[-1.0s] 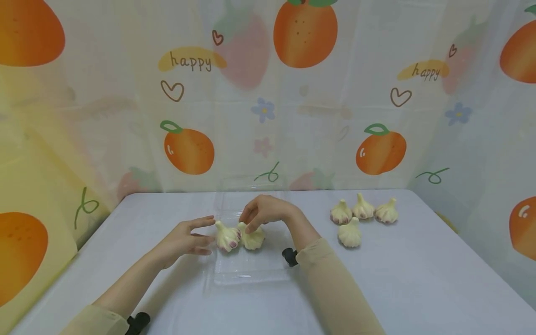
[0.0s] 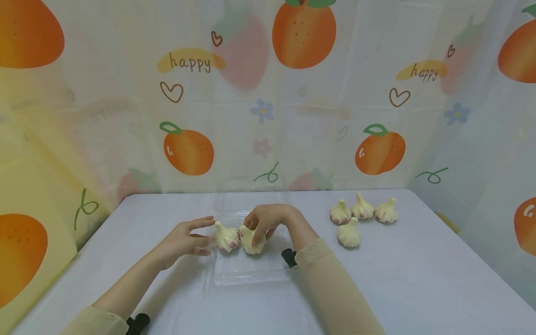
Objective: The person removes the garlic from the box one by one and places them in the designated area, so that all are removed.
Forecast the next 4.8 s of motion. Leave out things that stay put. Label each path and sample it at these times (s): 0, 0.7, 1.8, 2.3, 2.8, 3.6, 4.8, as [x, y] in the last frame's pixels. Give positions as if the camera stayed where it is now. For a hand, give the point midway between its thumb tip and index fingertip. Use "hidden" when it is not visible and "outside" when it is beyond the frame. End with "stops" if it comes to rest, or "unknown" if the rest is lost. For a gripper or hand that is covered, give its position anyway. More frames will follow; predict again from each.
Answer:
pale garlic bulb: [253, 241] [253, 234] [278, 208] [296, 210] [318, 207] [352, 202] [374, 224]
right hand: [244, 239] [244, 230] [268, 206] [287, 208] [309, 205] [343, 198] [366, 219]

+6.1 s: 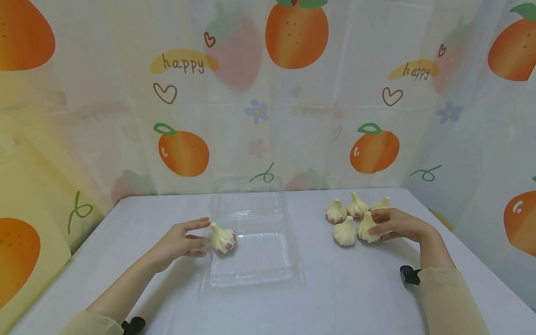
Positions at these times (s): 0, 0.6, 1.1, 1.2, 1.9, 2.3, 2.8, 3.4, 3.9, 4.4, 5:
right hand: [361, 225] [359, 226] [359, 226] [359, 226] [359, 211] [351, 191] [329, 182] [290, 183] [250, 181] [223, 188] [211, 215]

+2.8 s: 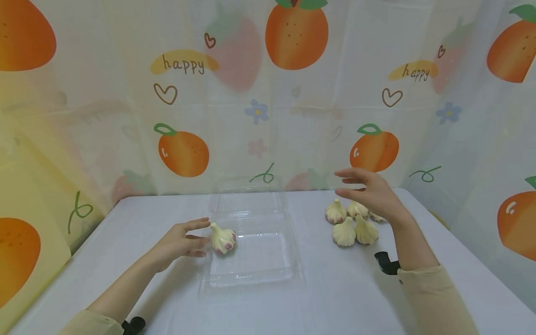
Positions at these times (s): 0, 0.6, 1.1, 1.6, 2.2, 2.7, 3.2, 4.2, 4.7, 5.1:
right hand: [329, 183] [290, 184] [250, 182] [223, 188] [211, 215] [213, 228] [215, 238] [219, 242] [221, 239] [223, 237]

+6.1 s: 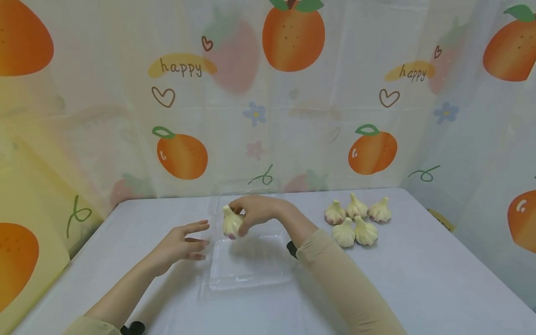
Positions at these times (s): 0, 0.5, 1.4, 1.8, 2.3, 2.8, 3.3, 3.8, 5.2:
purple-tinged garlic bulb: [233, 223] [243, 215] [271, 201] [282, 197] [298, 195] [316, 192] [334, 193] [356, 196] [384, 212]
right hand: [231, 227] [239, 219] [266, 205] [276, 201] [292, 197] [309, 194] [326, 193] [347, 198] [374, 214]

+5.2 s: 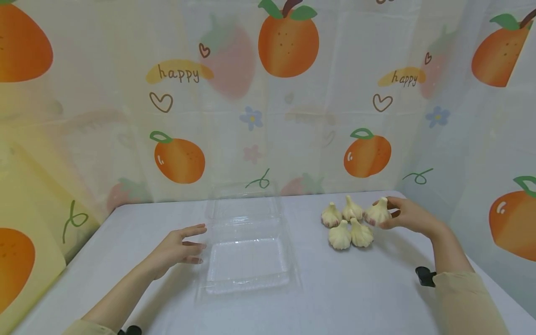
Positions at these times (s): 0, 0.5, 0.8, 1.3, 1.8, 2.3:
purple-tinged garlic bulb: [379, 214] [384, 221] [385, 226] [385, 230] stops
right hand: [369, 215] [378, 220] [380, 225] [379, 230] stops

